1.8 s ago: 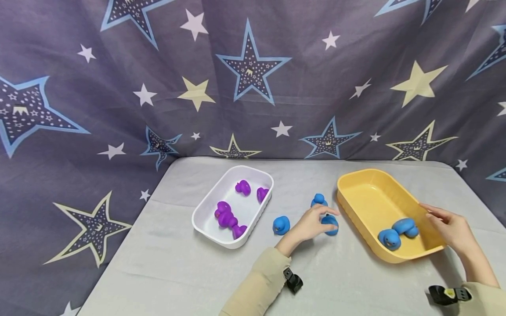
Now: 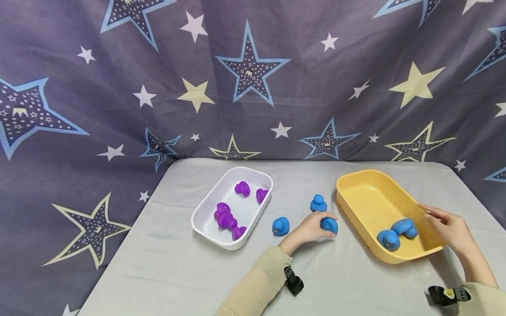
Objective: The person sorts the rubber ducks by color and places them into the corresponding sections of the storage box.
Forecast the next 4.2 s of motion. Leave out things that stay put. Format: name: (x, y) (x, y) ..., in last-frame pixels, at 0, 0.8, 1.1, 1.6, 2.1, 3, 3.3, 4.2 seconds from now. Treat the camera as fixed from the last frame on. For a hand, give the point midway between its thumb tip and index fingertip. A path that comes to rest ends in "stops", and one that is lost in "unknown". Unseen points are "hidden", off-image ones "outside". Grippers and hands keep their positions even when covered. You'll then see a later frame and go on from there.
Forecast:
blue rubber duck: (329, 226) (329, 226) (329, 225) (331, 221) (336, 218) (352, 215) (357, 216) (368, 216)
left hand: (331, 226) (331, 227) (330, 228) (332, 223) (336, 218) (353, 216) (357, 217) (369, 218)

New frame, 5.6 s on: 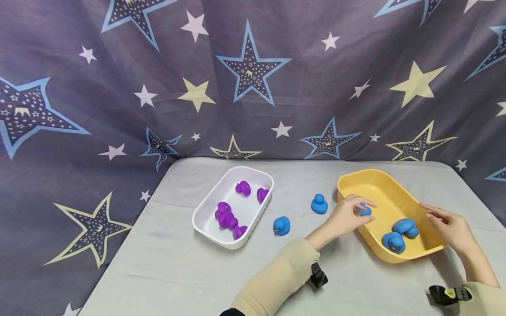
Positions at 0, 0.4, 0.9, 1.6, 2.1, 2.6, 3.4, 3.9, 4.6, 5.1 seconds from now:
left hand: (369, 211) (356, 209) (341, 206) (326, 199) (322, 197) (318, 195) (315, 196) (316, 197) (316, 194) (320, 191)

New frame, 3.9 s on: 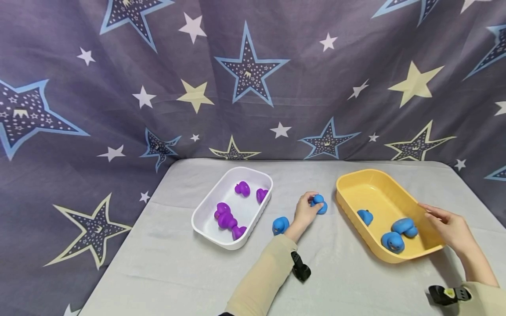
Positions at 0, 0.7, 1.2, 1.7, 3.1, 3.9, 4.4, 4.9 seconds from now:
blue rubber duck: (319, 205) (320, 203) (325, 197) (338, 195) (358, 190) (353, 190) stops
left hand: (315, 198) (315, 194) (319, 192) (331, 189) (353, 186) (353, 186) (349, 190) (343, 199)

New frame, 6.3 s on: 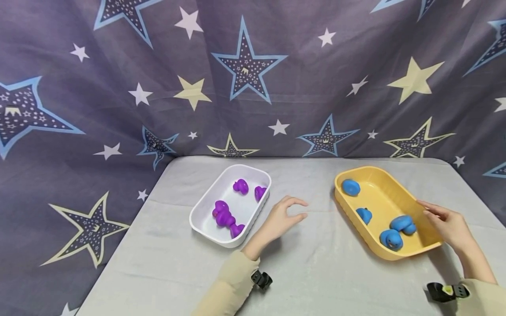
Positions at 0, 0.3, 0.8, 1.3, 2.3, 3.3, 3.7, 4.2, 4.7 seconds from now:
blue rubber duck: (278, 223) (278, 223) (278, 223) (279, 223) (279, 224) (302, 210) (316, 203) (331, 199) (341, 194)
left hand: (301, 209) (292, 212) (279, 214) (277, 219) (275, 221) (296, 210) (311, 203) (326, 199) (336, 193)

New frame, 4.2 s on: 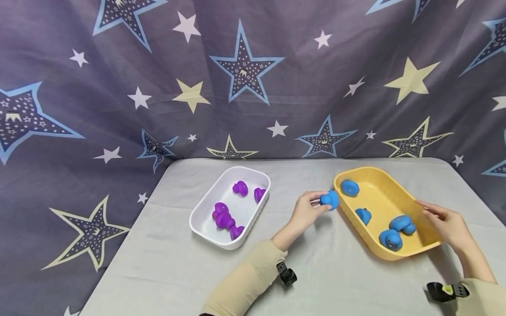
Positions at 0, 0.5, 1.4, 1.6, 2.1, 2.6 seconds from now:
blue rubber duck: (330, 199) (340, 195) (350, 192) (351, 191) (353, 190) (354, 204)
left hand: (325, 199) (335, 194) (344, 191) stops

